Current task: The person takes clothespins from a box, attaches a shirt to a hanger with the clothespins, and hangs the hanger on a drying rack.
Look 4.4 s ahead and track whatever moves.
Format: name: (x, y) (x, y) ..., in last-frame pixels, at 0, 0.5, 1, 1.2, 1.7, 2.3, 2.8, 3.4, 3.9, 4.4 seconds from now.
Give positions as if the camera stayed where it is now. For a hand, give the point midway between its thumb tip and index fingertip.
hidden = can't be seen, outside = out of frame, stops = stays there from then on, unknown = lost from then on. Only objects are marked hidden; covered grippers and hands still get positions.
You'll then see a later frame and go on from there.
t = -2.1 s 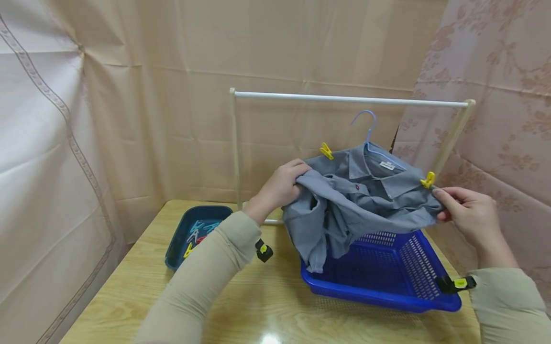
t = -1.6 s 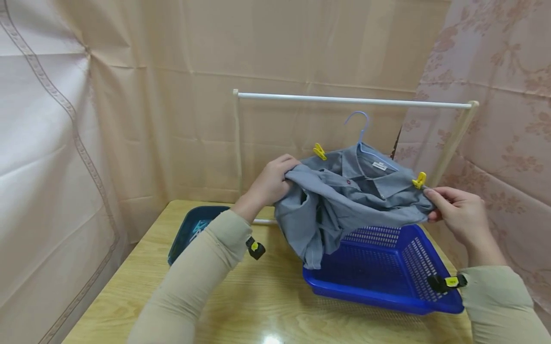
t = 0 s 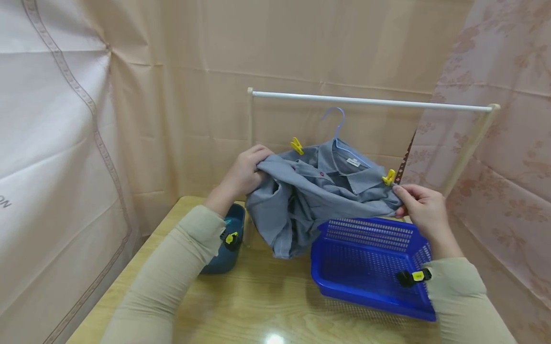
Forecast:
grey shirt pinned to a blue hanger: (323, 192) (318, 191) (317, 193) (316, 197) (315, 205) (315, 210) stops
left hand: (273, 162) (268, 163) (267, 169) (266, 173) (265, 193) (265, 222) (266, 244) (268, 241) (266, 223) (262, 185)
right hand: (395, 189) (389, 188) (388, 189) (386, 190) (382, 191) stops

